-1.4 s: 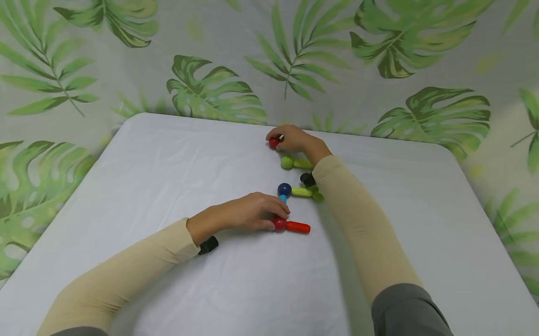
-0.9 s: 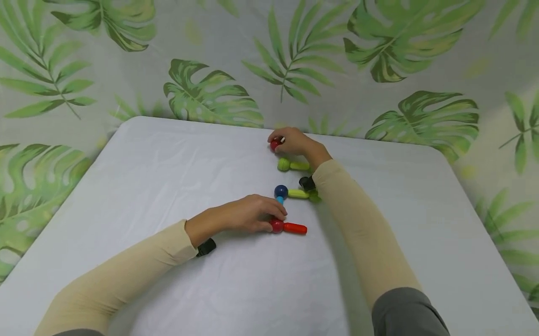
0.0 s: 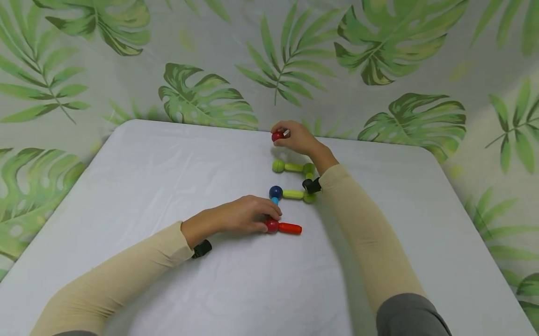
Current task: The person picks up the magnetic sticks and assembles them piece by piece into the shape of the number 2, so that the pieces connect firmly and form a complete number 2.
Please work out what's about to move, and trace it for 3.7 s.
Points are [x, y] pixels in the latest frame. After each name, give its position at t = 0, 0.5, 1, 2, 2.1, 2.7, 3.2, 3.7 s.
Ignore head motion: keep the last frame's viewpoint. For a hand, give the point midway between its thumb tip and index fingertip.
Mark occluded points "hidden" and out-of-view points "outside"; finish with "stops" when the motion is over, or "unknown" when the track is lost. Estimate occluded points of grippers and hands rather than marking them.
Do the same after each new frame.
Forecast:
red magnetic ball: [278, 136] [294, 142] [337, 189] [335, 220] [331, 221] [323, 219] [319, 218] [313, 220]
right hand: [277, 139] [295, 144] [338, 188] [336, 221] [333, 222] [325, 220] [321, 219] [315, 221]

